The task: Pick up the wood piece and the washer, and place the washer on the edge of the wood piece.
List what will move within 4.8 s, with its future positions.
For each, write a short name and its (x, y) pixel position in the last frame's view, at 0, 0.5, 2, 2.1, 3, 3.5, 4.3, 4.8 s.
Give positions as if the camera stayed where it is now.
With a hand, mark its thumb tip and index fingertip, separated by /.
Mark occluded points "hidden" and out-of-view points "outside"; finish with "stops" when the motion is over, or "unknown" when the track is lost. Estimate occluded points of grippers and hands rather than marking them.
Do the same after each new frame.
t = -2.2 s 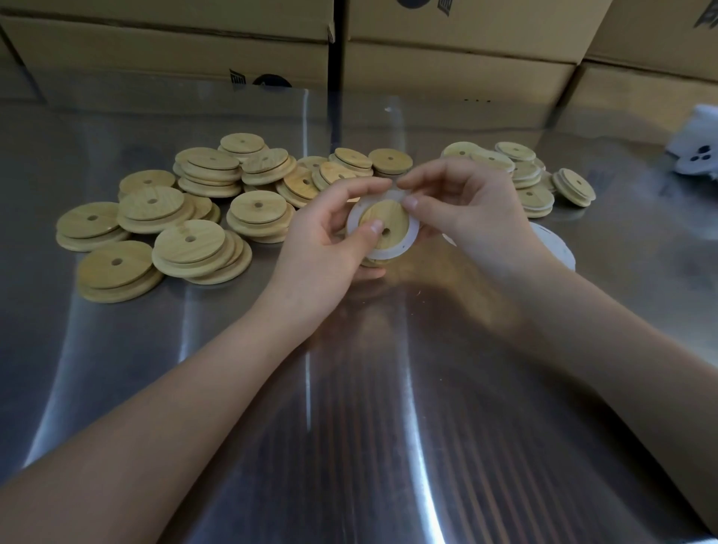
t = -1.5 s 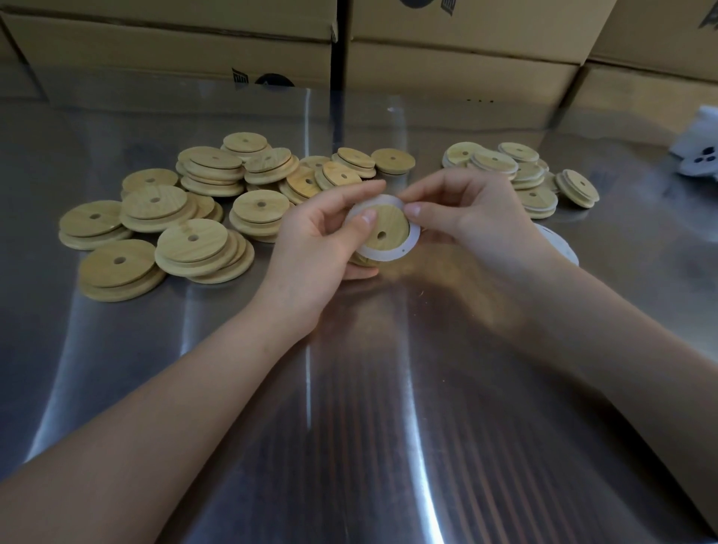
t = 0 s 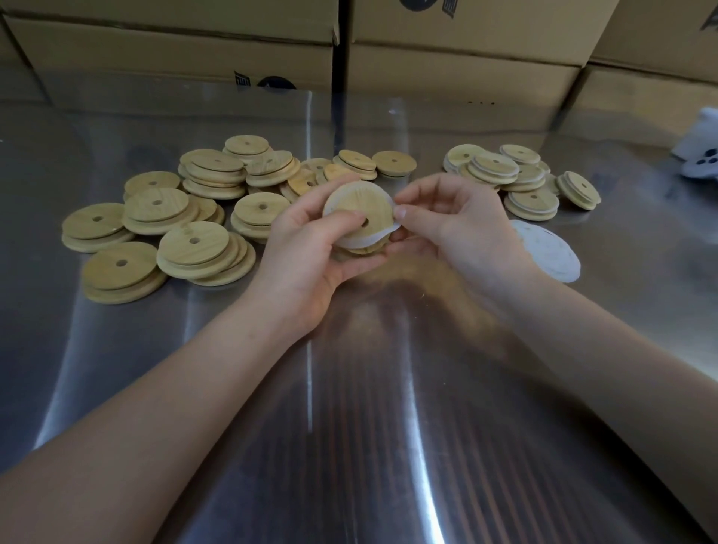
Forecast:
round wooden lid with hole: (359, 218) (365, 238) (363, 233) (362, 234) (365, 237) (365, 243) (361, 238) (360, 239)
translucent white ring washer: (362, 218) (370, 239) (370, 235) (369, 235) (367, 236) (369, 241) (365, 238) (362, 239)
left hand: (359, 217)/(365, 182) (377, 242)/(382, 183) (384, 236)/(382, 200) (381, 235)/(381, 200) (376, 234)/(378, 199) (371, 238)/(384, 199) (376, 228)/(383, 199) (374, 230)/(379, 202)
right hand: (392, 214)/(397, 208) (396, 220)/(384, 205) (399, 212)/(408, 181) (398, 213)/(411, 180) (393, 218)/(404, 180) (397, 220)/(426, 185) (397, 223)/(417, 183) (391, 221)/(417, 182)

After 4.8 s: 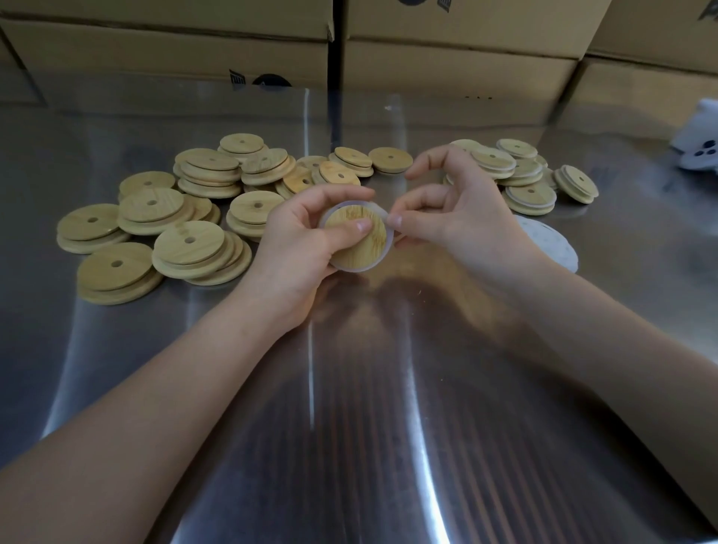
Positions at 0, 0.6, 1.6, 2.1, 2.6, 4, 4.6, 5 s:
round wooden lid with hole: (356, 236) (354, 234) (385, 207) (455, 194) (460, 190) (452, 187) (452, 187) hidden
translucent white ring washer: (358, 236) (355, 234) (385, 209) (455, 195) (460, 191) (452, 190) (452, 190) hidden
round wooden lid with hole: (256, 210) (256, 210) (256, 210) (256, 210) (256, 210) (285, 212) (347, 215) (351, 230)
translucent white ring washer: hidden hidden hidden (468, 232) (468, 232) (469, 236) (432, 235) (421, 228)
left hand: (369, 227)/(374, 198) (367, 224)/(371, 198) (353, 198)/(364, 176) (338, 203)/(368, 207) (341, 205)/(370, 214) (308, 233)/(273, 174) (374, 250)/(358, 178) (373, 266)/(354, 199)
right hand: (387, 217)/(411, 177) (384, 217)/(410, 182) (406, 199)/(405, 179) (472, 188)/(469, 186) (464, 195)/(476, 184) (470, 209)/(452, 203) (439, 204)/(431, 209) (436, 197)/(432, 203)

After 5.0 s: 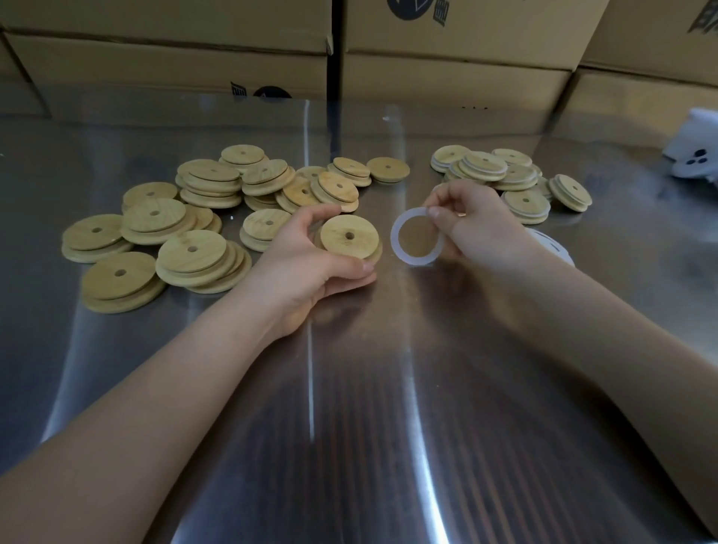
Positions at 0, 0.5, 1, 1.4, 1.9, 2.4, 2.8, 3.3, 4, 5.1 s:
round wooden lid with hole: (349, 240) (347, 235) (371, 236) (380, 238) (381, 233) (380, 230) (380, 230) (375, 229) (361, 235) (358, 225)
translucent white ring washer: (417, 237) (401, 232) (372, 242) (381, 238) (381, 232) (382, 233) (383, 231) (379, 235) (364, 233) (360, 225)
left hand: (371, 275)/(351, 209) (347, 212)/(345, 203) (372, 244)/(377, 202) (377, 242)/(388, 191) (373, 230)/(382, 183) (375, 229)/(371, 212) (368, 216)/(360, 222) (358, 220)/(353, 208) (355, 224)/(364, 182) (363, 231)/(372, 196)
right hand: (432, 206)/(428, 212) (415, 199)/(413, 207) (380, 211)/(384, 214) (389, 201)/(391, 204) (398, 199)/(399, 205) (398, 202)/(398, 208) (398, 203)/(399, 204) (397, 206)/(398, 202) (391, 216)/(386, 207) (394, 215)/(390, 190)

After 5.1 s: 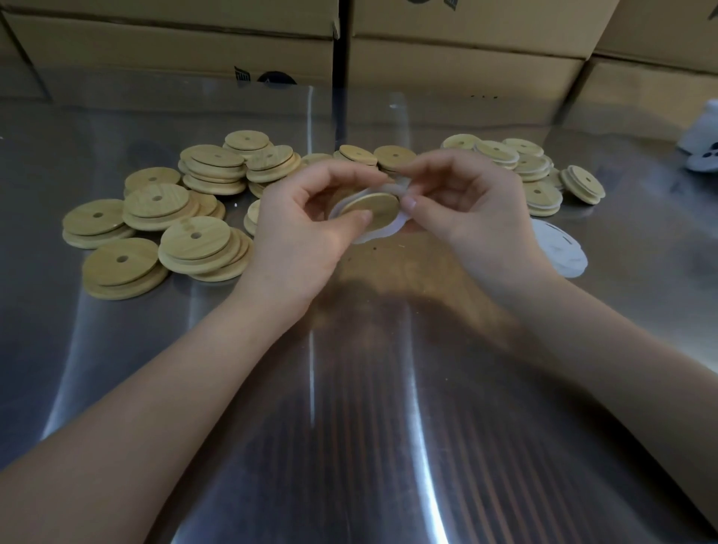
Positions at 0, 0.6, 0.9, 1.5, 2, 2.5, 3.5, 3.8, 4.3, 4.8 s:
round wooden lid with hole: (369, 211) (366, 202) (366, 205) (370, 220) (369, 220) (365, 236) (366, 228) (366, 226) (357, 232) (361, 229)
translucent white ring washer: (370, 212) (366, 207) (367, 204) (372, 220) (371, 219) (369, 238) (368, 229) stops
left hand: (372, 219)/(383, 181) (361, 207)/(373, 162) (356, 210)/(362, 172) (368, 212)/(378, 168) (363, 214)/(377, 174) (378, 227)/(387, 188) (364, 215)/(380, 178) (373, 223)/(382, 187) (367, 220)/(378, 189) (368, 217)/(377, 187)
right hand: (405, 202)/(401, 176) (403, 197)/(404, 188) (402, 201)/(389, 178) (402, 204)/(398, 187) (402, 211)/(403, 203) (395, 214)/(387, 204) (397, 224)/(410, 208) (400, 217)/(417, 200) (387, 228)/(402, 206) (398, 228)/(415, 194)

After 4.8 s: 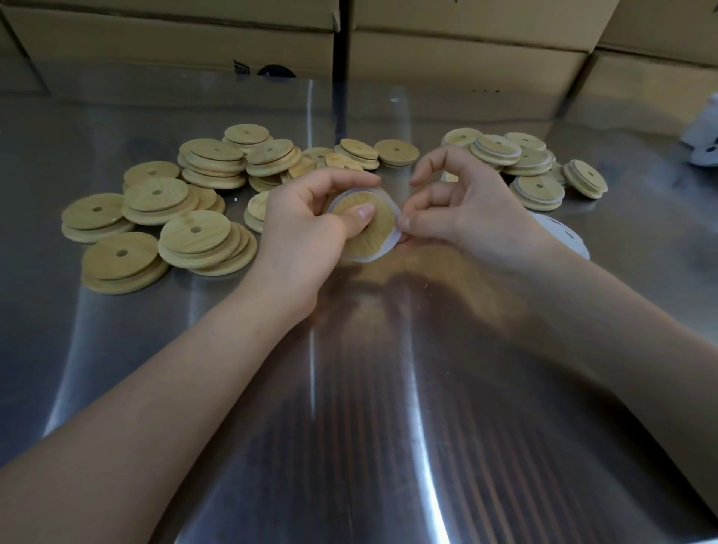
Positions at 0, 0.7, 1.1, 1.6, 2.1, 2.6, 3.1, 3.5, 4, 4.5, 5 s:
round wooden lid with hole: (362, 223) (358, 229) (363, 225) (361, 226) (361, 226) (364, 229) (376, 205) (378, 204) (382, 193) (382, 195) (454, 165)
translucent white ring washer: (365, 224) (359, 230) (364, 225) (362, 226) (362, 227) (365, 229) (376, 206) (378, 205) (382, 194) (382, 196) (454, 166)
left hand: (369, 210)/(379, 180) (373, 219)/(377, 188) (367, 210)/(372, 183) (367, 211)/(371, 184) (365, 210)/(372, 186) (366, 211)/(388, 189) (345, 178)/(379, 177) (345, 177)/(380, 176) (385, 220)/(376, 161) (391, 211)/(376, 167) (376, 223)/(395, 225)
right hand: (399, 222)/(417, 187) (390, 227)/(404, 194) (401, 219)/(417, 181) (395, 215)/(419, 177) (389, 213)/(412, 192) (394, 217)/(393, 209) (402, 198)/(388, 197) (408, 190)/(406, 198) (416, 175)/(386, 186) (401, 186)/(383, 190) (466, 170)/(462, 156)

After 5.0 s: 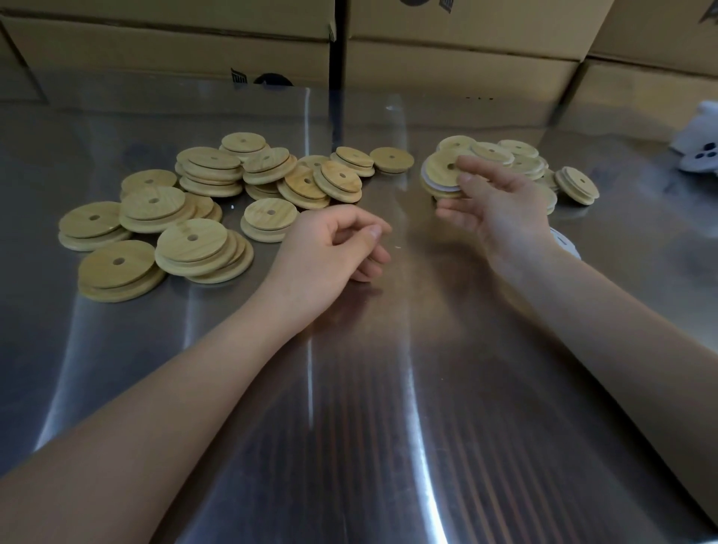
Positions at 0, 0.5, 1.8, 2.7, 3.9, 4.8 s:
round wooden lid with hole: (270, 219) (270, 219) (314, 227) (374, 240) (347, 221) (381, 234)
translucent white ring washer: hidden hidden hidden hidden (471, 215) (393, 234)
left hand: (371, 231)/(390, 233) (360, 217)/(375, 222) (333, 241)/(309, 191) (391, 272)/(381, 207) (374, 253)/(356, 185) (403, 282)/(390, 202)
right hand: (460, 178)/(455, 165) (464, 192)/(464, 178) (450, 205)/(431, 186) (494, 191)/(471, 192) (489, 191)/(481, 188) (398, 203)/(404, 206)

